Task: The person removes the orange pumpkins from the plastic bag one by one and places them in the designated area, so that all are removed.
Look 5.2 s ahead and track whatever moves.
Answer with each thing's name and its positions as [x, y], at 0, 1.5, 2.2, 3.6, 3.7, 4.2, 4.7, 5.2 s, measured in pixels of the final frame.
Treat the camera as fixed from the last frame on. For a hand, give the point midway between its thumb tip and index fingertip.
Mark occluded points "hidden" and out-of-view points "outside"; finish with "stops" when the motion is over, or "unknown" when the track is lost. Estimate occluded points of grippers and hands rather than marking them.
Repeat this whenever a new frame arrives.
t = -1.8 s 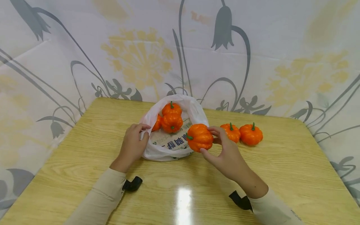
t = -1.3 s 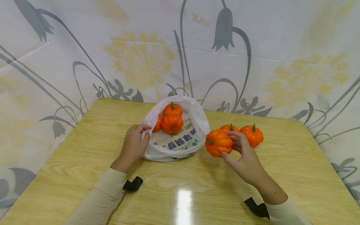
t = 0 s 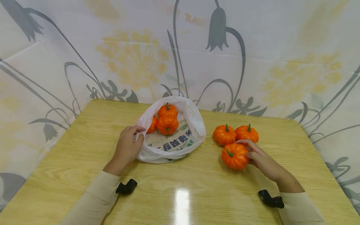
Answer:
small orange pumpkin: [235, 156] [233, 156] [227, 155] [215, 155] stops
right hand: [240, 147] [240, 144] [238, 148] [230, 144] [226, 146] [206, 146] [193, 138] [182, 128]

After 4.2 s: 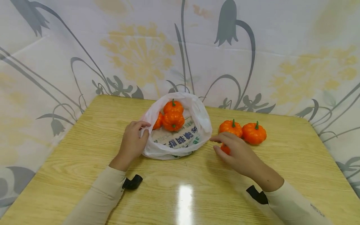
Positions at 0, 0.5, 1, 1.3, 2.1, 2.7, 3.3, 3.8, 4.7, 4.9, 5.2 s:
small orange pumpkin: [173, 121] [173, 121] [173, 121] [173, 121] [173, 121] [174, 122] [181, 122] [192, 131] [222, 145] [229, 146] [239, 147]
right hand: [213, 144] [199, 135] [188, 125] [182, 121] [174, 120] [176, 121] [185, 120] [197, 130] [230, 144] [239, 145] [250, 146]

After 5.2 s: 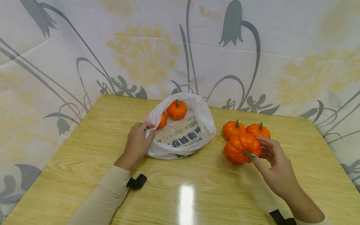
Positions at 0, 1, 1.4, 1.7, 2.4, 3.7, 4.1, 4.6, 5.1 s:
small orange pumpkin: [243, 148] [267, 148] [269, 149] [268, 151] [267, 154] stops
right hand: [254, 147] [277, 143] [278, 143] [276, 144] [273, 146] [272, 147] [271, 147] [271, 147] [278, 144]

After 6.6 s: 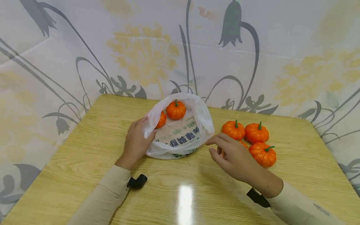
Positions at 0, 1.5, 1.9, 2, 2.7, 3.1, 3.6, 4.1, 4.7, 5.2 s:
left hand: [154, 124] [158, 114] stops
right hand: [209, 148] [192, 136] [187, 135] [184, 132] [171, 124] [171, 122] [170, 121] [170, 124] stops

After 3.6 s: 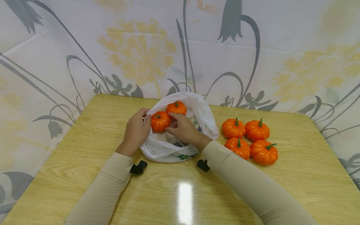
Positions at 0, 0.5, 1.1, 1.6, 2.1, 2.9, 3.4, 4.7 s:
small orange pumpkin: [160, 122] [161, 123] [161, 124] [163, 125] [167, 125] [178, 126] [188, 131] [259, 125]
right hand: [169, 121] [168, 123] [168, 125] [170, 125] [174, 125] [187, 126] [198, 132] [269, 130]

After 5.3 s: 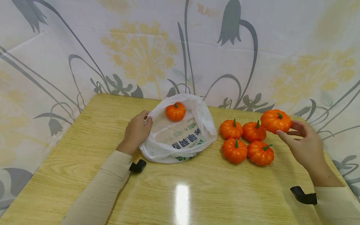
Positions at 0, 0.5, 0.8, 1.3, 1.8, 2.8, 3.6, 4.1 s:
small orange pumpkin: [276, 122] [281, 127] [279, 131] [277, 134] stops
right hand: [284, 126] [289, 131] [287, 133] [285, 136] [284, 138] [289, 127] [233, 127] [203, 124]

